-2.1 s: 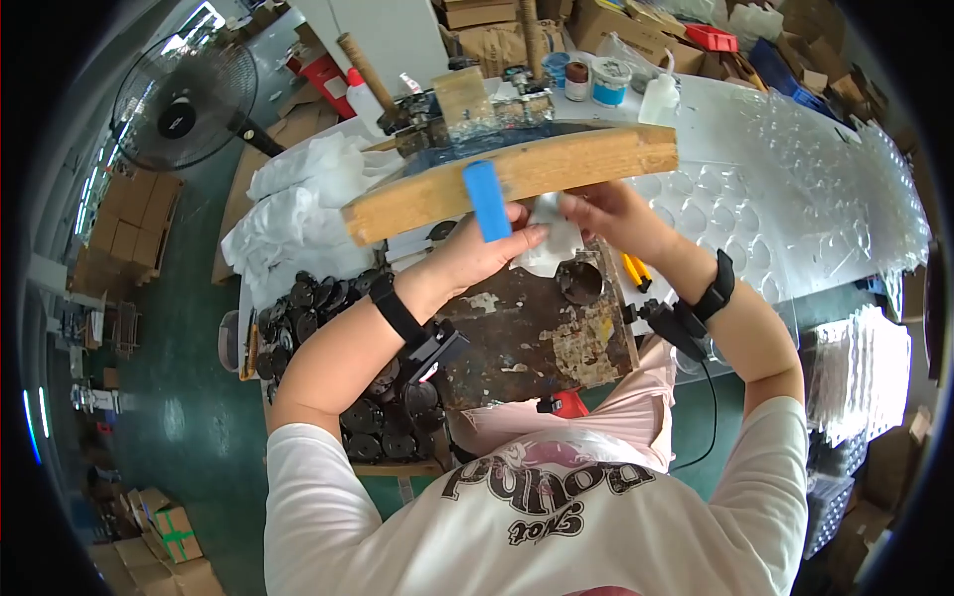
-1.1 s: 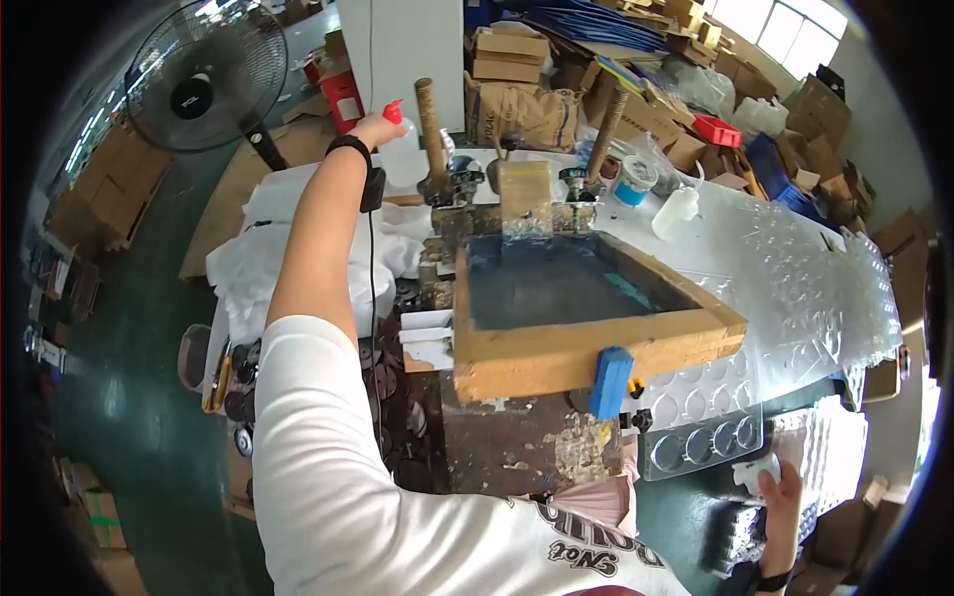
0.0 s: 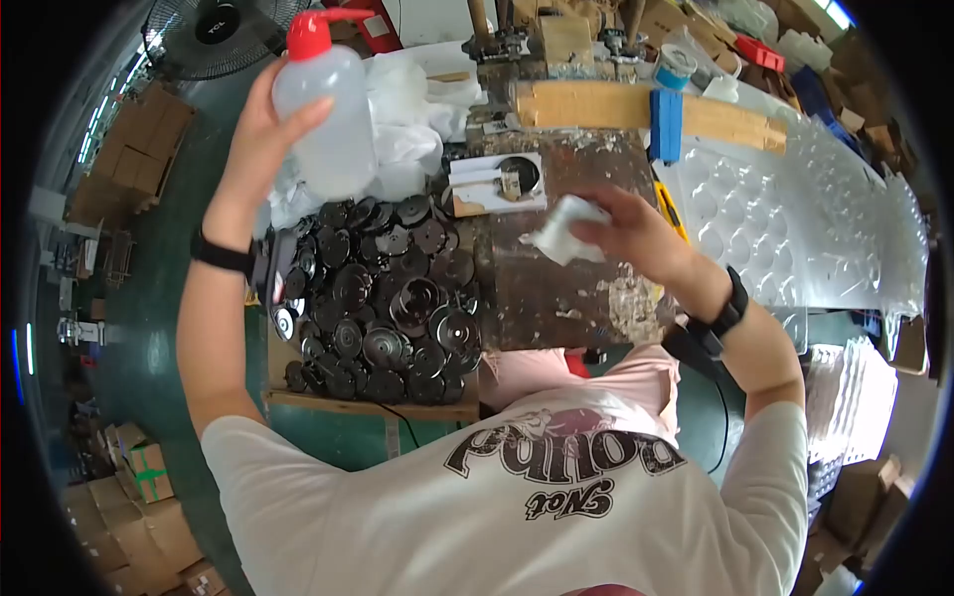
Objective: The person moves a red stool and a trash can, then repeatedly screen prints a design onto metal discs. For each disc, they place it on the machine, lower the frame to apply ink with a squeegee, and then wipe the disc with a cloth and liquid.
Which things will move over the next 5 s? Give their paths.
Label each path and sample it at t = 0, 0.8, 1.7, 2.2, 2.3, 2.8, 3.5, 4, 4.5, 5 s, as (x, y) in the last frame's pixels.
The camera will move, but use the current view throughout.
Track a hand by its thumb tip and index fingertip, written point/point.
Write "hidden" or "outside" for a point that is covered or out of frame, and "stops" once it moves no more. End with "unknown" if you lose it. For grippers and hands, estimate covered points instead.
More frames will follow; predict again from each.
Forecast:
squeeze bottle with red cap: (326, 113) (433, 273) (445, 263) (393, 211) (383, 205) (332, 129) (431, 12) (445, 38) stops
white wiping cloth: (566, 231) (520, 236) (524, 218) (561, 159) (532, 156) (554, 203) hidden hidden (608, 193) (608, 193)
left hand: (326, 99)/(305, 55) (451, 287)/(459, 205) (447, 300)/(443, 210) (402, 242)/(380, 169) (388, 231)/(366, 161) (322, 125)/(303, 85) outside (456, 34)/(431, 14) (446, 49)/(437, 36) (548, 210)/(544, 149)
right hand: (575, 231)/(564, 194) (538, 226)/(525, 206) (558, 195)/(526, 185) (575, 158)/(569, 137) (558, 162)/(549, 144) (573, 201)/(558, 187) (570, 159)/(558, 134) (632, 191)/(626, 160) (702, 168)/(700, 139) (736, 122)/(719, 80)

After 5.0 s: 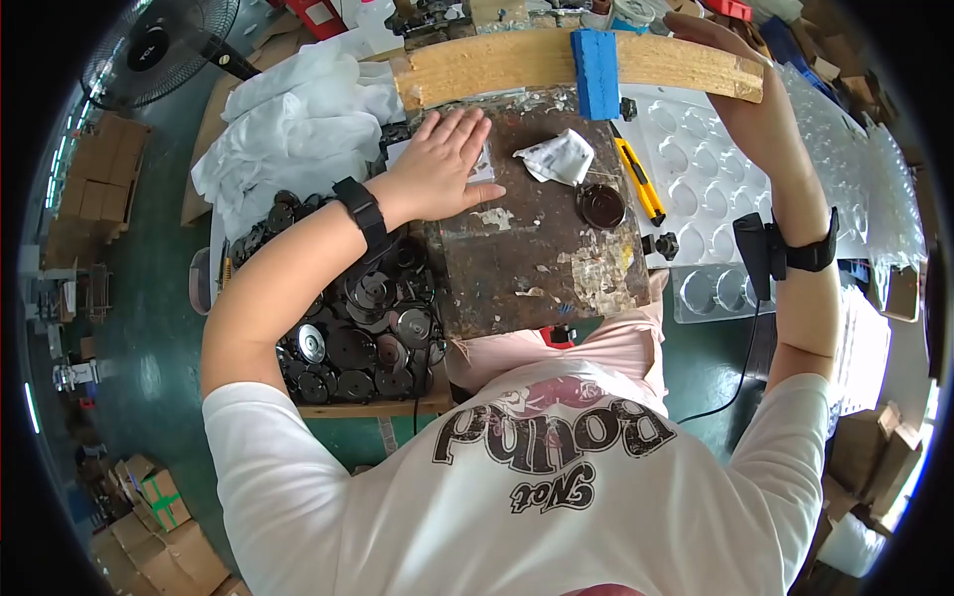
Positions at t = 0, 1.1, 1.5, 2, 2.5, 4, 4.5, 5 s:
white wiping cloth: (558, 158) (663, 203) (627, 206) (640, 199) (643, 130) (618, 135) stops
dark metal disc: (601, 206) (608, 208) (603, 210) (606, 213) (605, 212) (562, 250) (560, 247) (555, 245)
left hand: (494, 184)/(483, 118) (592, 205)/(606, 185) (593, 202)/(605, 189) (590, 208)/(608, 192) (595, 221)/(614, 184) (578, 262)/(582, 215) (575, 257)/(578, 217) (571, 254)/(568, 214)
right hand: (699, 67)/(674, 20) (655, 211)/(651, 192) (645, 233)/(631, 224) (652, 227)/(636, 216) (644, 135)/(637, 120) (607, 244)/(588, 245) (604, 235)/(586, 240) (597, 233)/(580, 237)

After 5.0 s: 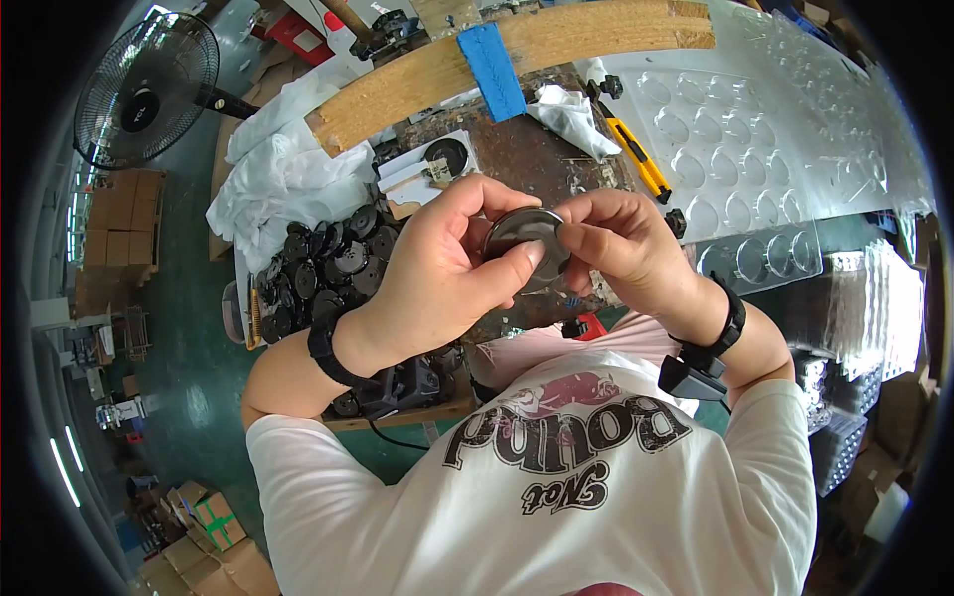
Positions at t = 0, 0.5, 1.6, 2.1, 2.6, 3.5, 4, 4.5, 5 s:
dark metal disc: (528, 246) (527, 246) (523, 245) (522, 238) (553, 265) (546, 285) (545, 282) (547, 278) (520, 273)
left hand: (536, 255)/(529, 214) (535, 252)/(531, 214) (531, 253)/(527, 216) (532, 240)/(525, 205) (528, 243)/(533, 224) (538, 261)/(536, 260) (529, 257)/(530, 254) (534, 254)/(529, 255) (490, 236)/(496, 256)
right hand: (563, 228)/(551, 234) (562, 227)/(550, 233) (557, 224)/(543, 232) (564, 221)/(546, 229) (575, 244)/(563, 248) (564, 266)/(558, 273) (558, 267)/(555, 271) (559, 266)/(556, 266) (535, 266)/(527, 263)

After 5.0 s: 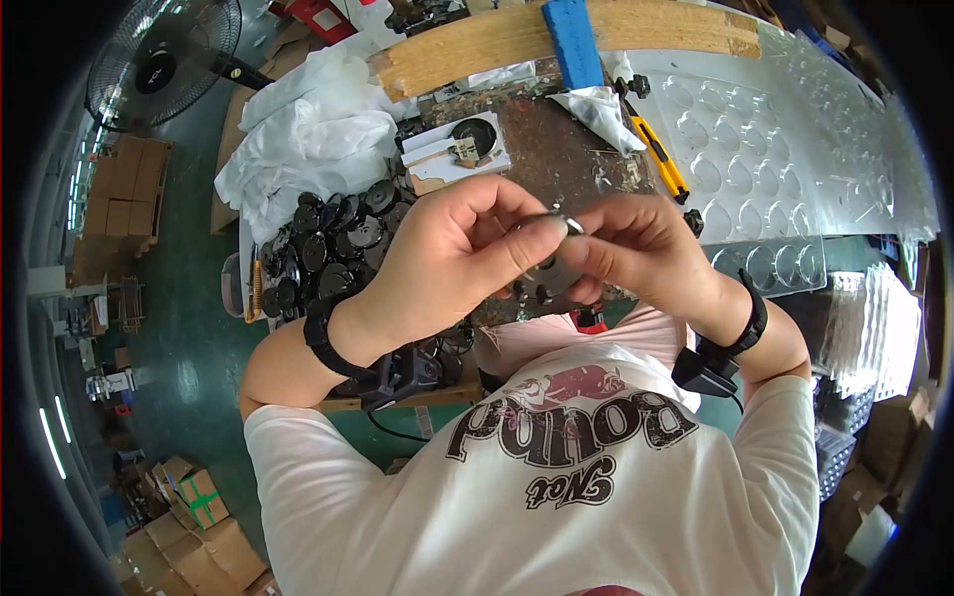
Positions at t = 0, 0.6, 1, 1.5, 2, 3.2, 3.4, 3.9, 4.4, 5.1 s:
wooden screen printing frame: (563, 36) (583, 50) (539, 138) (538, 139) (547, 123) (562, 40) stops
wooden squeegee: (494, 3) (494, 3) (494, 3) (476, 104) (447, 5) (447, 5) (447, 5) hidden hidden hidden
dark metal disc: (547, 256) (385, 221) hidden hidden hidden hidden hidden hidden hidden hidden
metal disc with tape: (473, 140) (473, 140) (473, 140) (473, 140) hidden (473, 140) (482, 136) (533, 208) (539, 232) (540, 228)
left hand: (538, 209)/(537, 231) (371, 186)/(368, 172) (492, 229)/(465, 164) (500, 241)/(477, 176) (484, 215)/(479, 156) (451, 153)/(449, 132) (459, 143)/(463, 122) (503, 198)/(520, 167) (511, 215)/(525, 168) (513, 207)/(526, 172)
right hand: (577, 245)/(565, 243) (698, 39)/(677, 12) (543, 26)/outside (533, 120)/(516, 100) outside (677, 141)/(670, 131) (656, 148)/(651, 140) (574, 195)/(556, 200) (585, 226)/(569, 232) (584, 220)/(566, 224)

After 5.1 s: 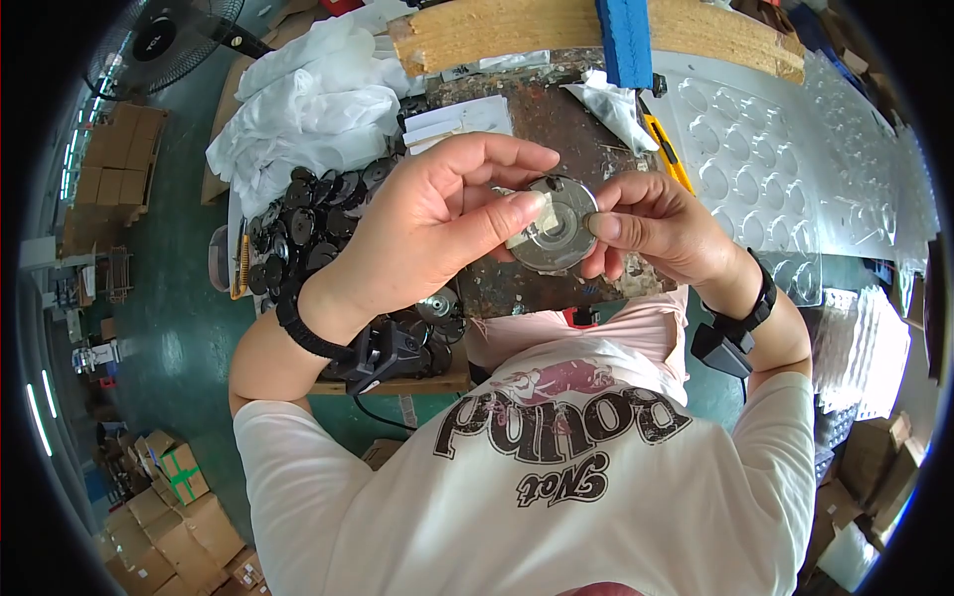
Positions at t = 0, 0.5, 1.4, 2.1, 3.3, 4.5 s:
metal disc with tape: (553, 223) (543, 219) (505, 179) (509, 137) stops
left hand: (533, 202)/(548, 164) (519, 200)/(536, 164) (498, 177)/(511, 148) (502, 133)/(510, 109) stops
right hand: (602, 220)/(582, 222) (588, 214)/(573, 218) (611, 299)/(602, 307) (583, 317)/(577, 327) (583, 318)/(569, 321) (594, 305)/(566, 322)

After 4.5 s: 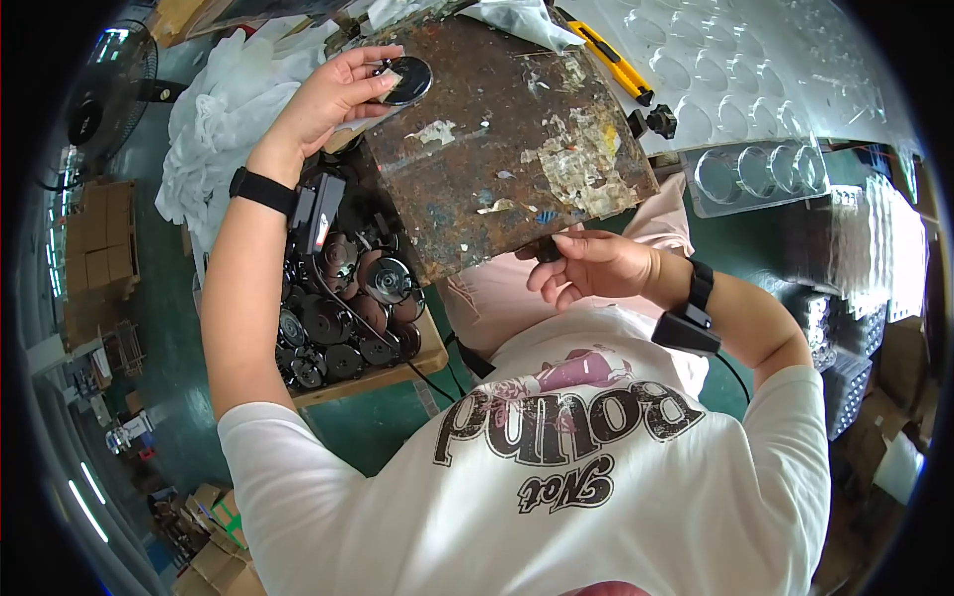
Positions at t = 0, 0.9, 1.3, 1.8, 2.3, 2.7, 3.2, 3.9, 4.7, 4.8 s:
right hand: (555, 234)/(530, 263) (534, 257)/(532, 268) (553, 239)/(535, 257) (542, 257)/(535, 260) (544, 256)/(543, 266) (552, 250)/(546, 268) (558, 238)/(545, 270) (540, 258)/(540, 269) stops

